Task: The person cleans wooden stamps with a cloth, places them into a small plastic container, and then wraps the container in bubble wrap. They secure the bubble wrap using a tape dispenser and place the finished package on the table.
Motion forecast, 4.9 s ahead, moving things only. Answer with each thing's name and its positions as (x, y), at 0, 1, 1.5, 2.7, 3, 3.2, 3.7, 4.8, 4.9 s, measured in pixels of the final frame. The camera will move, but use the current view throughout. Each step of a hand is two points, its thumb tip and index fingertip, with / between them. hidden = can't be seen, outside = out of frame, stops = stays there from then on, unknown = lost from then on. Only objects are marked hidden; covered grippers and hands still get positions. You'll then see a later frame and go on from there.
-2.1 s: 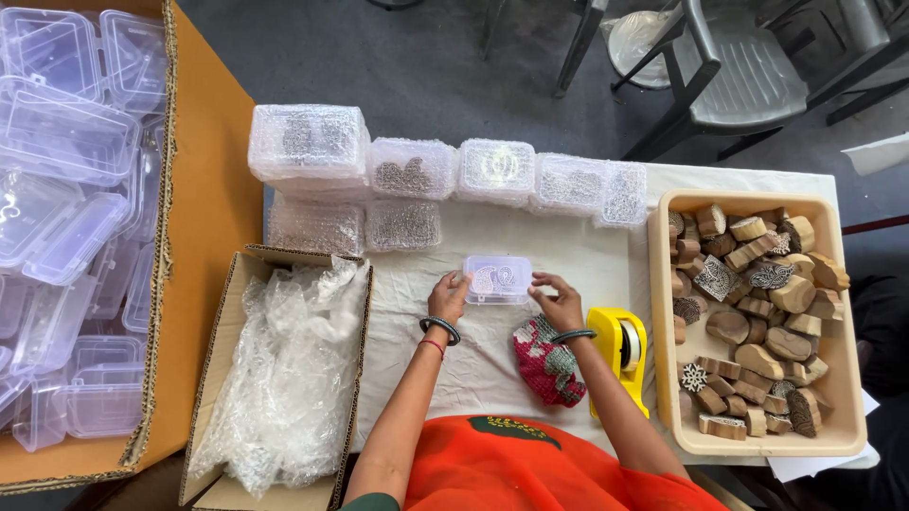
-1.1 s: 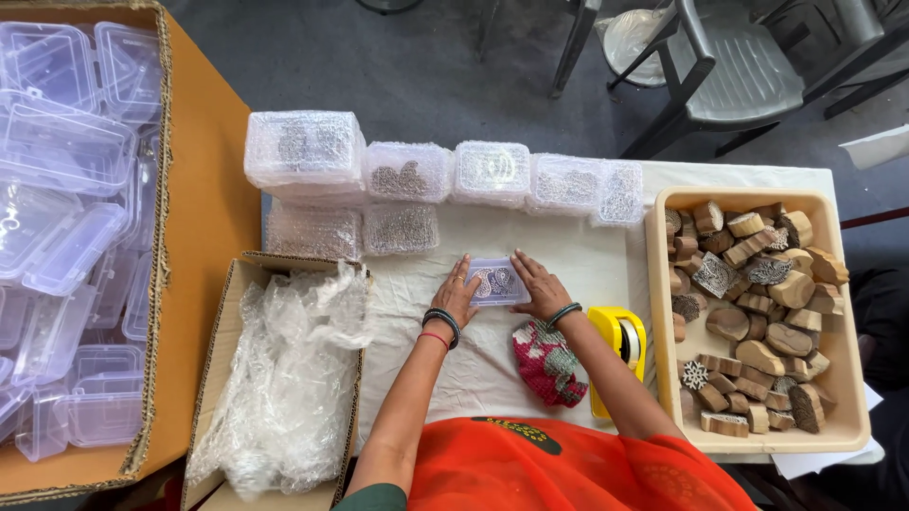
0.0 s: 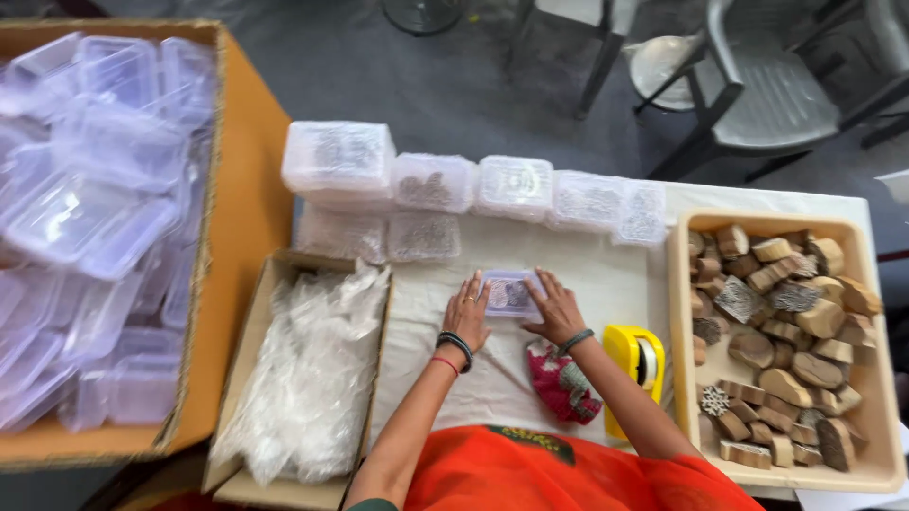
bubble wrap sheet: hidden (361, 302) (373, 317) (562, 270) (582, 326) (541, 350) (547, 358) (527, 341) (525, 338)
left hand: (491, 331)/(488, 281) (296, 314)/(302, 315) (346, 340)/(346, 323) (361, 362)/(319, 327) (351, 387)/(320, 354) (473, 353)/(452, 293) (499, 322)/(501, 327) (465, 295)/(464, 295) (463, 298)/(462, 298)
right hand: (524, 328)/(532, 280) (390, 321)/(385, 319) (340, 336)/(342, 299) (623, 199)/(618, 211) (578, 260)/(573, 262) (547, 285)/(542, 298) (567, 276)/(577, 301) (587, 324)/(590, 311) (595, 312)/(596, 303)

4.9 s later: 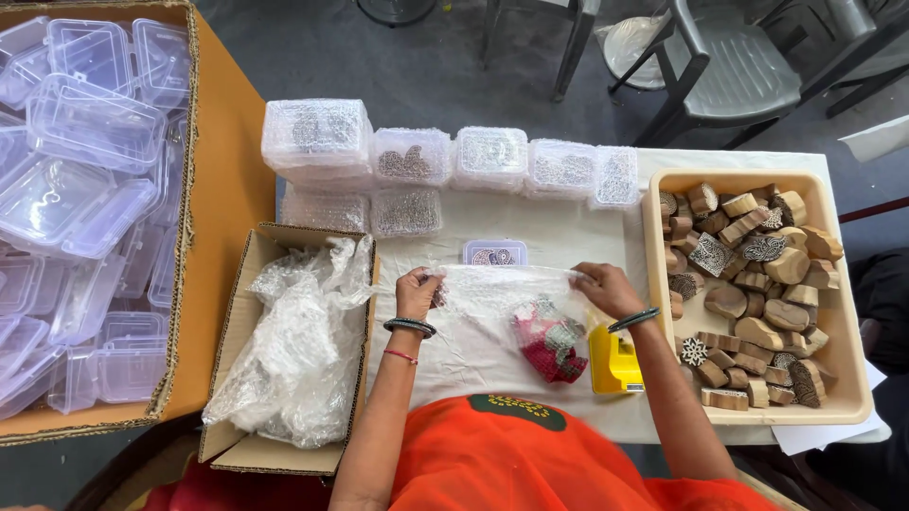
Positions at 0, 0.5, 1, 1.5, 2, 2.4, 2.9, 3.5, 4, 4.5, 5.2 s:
bubble wrap sheet: (506, 309) (527, 323) (499, 306) (507, 286) (498, 253) (483, 349) (498, 269) (501, 240) (498, 256) (494, 263) (489, 256)
left hand: (443, 274)/(442, 274) (527, 313)/(516, 261) (467, 262)/(477, 265) (424, 258)/(426, 267) (429, 242)/(427, 245) (435, 354)/(433, 359) (438, 235)/(433, 235) (439, 249)/(438, 227) (446, 250)/(441, 235) (442, 256)/(425, 231) (470, 303)/(469, 241)
right hand: (571, 280)/(572, 272) (519, 287)/(523, 284) (527, 311)/(534, 293) (583, 260)/(580, 260) (545, 268)/(543, 280) (530, 364)/(538, 379) (563, 257)/(562, 245) (559, 268)/(573, 222) (545, 252)/(548, 233) (492, 305)/(496, 250) (506, 303)/(517, 246)

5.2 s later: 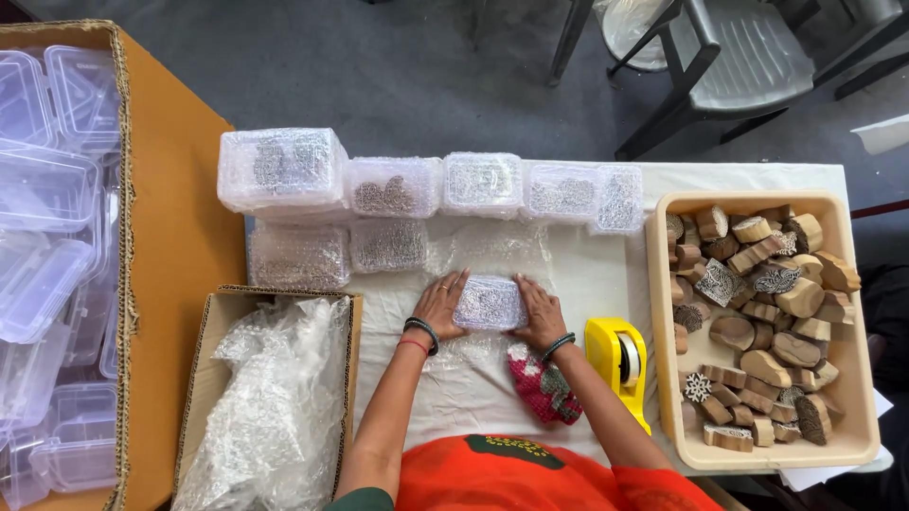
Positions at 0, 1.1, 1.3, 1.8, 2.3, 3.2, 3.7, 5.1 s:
left hand: (468, 335)/(466, 269) (465, 346)/(425, 312) (455, 341)/(435, 312) (433, 336)/(421, 321) (412, 313)/(405, 294) (492, 323)/(494, 291) (491, 324)/(490, 289) (486, 328)/(484, 295)
right hand: (506, 335)/(518, 274) (534, 324)/(567, 288) (528, 329)/(564, 292) (561, 314)/(571, 301) (568, 324)/(566, 312) (503, 318)/(507, 293) (508, 259)/(508, 238) (541, 306)/(544, 297)

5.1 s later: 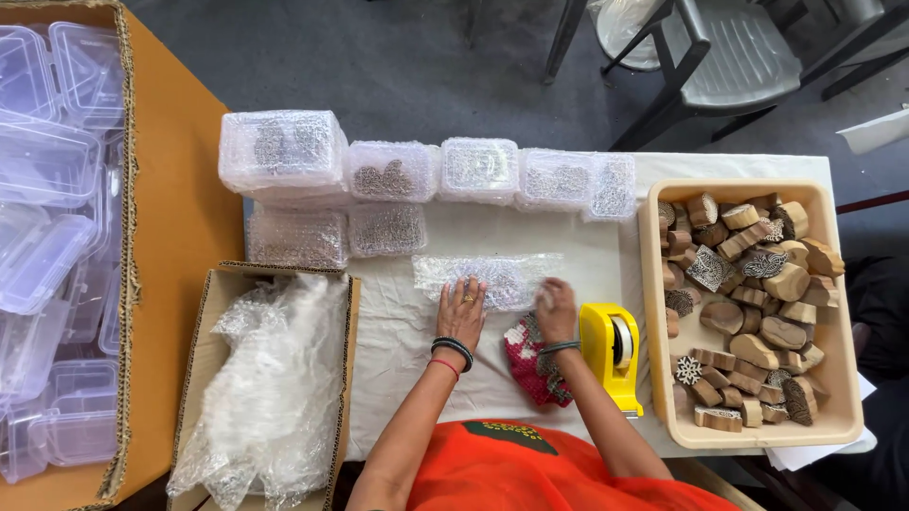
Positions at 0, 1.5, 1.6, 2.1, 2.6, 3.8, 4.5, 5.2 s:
bubble wrap sheet: (487, 280) (482, 277) (482, 277) (482, 278) (480, 279) (468, 278) stops
left hand: (485, 315)/(483, 282) (480, 291)/(494, 275) (479, 292)/(493, 275) (480, 292)/(496, 276) (479, 293)/(495, 277) (479, 295)/(506, 270) (474, 298)/(487, 274) (476, 297)/(491, 274)
right hand: (539, 292)/(542, 284) (525, 272)/(526, 237) (524, 275)/(527, 248) (534, 305)/(528, 277) (523, 287)/(538, 250) (503, 306)/(499, 281) (505, 289)/(500, 269) (506, 281)/(505, 266)

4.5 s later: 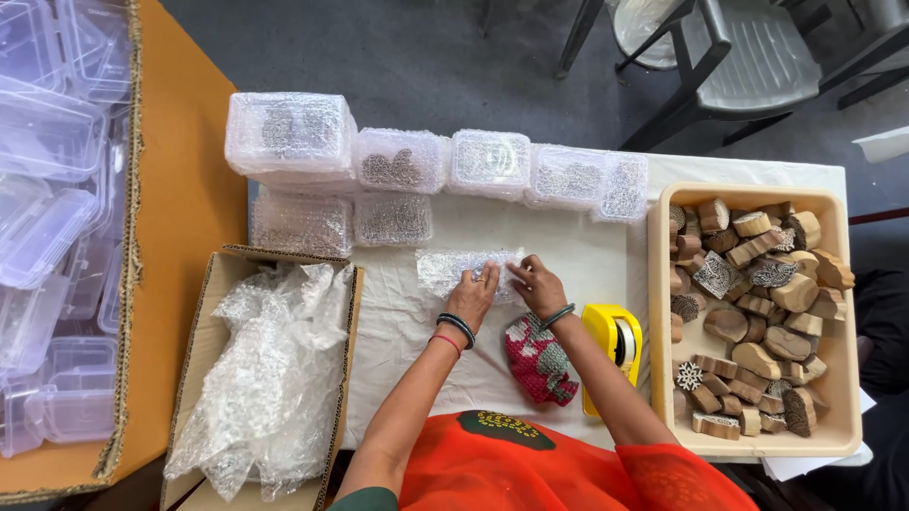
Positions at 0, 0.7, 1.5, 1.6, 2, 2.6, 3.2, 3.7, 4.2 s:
bubble wrap sheet: (473, 274) (473, 269) (468, 268) (468, 268) (472, 269) (469, 266) (482, 269) (496, 273) (496, 270)
left hand: (480, 290)/(494, 266) (482, 289)/(497, 267) (481, 302)/(504, 275) (479, 301)/(502, 274) (483, 297)/(503, 272) (484, 307)/(502, 274) (495, 305)/(494, 259) (472, 298)/(481, 276) (476, 289)/(480, 279)
right hand: (511, 282)/(507, 262) (513, 274)/(513, 260) (508, 276)/(497, 259) (508, 276)/(496, 257) (513, 274)/(508, 254) (517, 280)/(506, 261) (528, 312)/(533, 287) (496, 310)/(499, 281) (507, 311)/(496, 278)

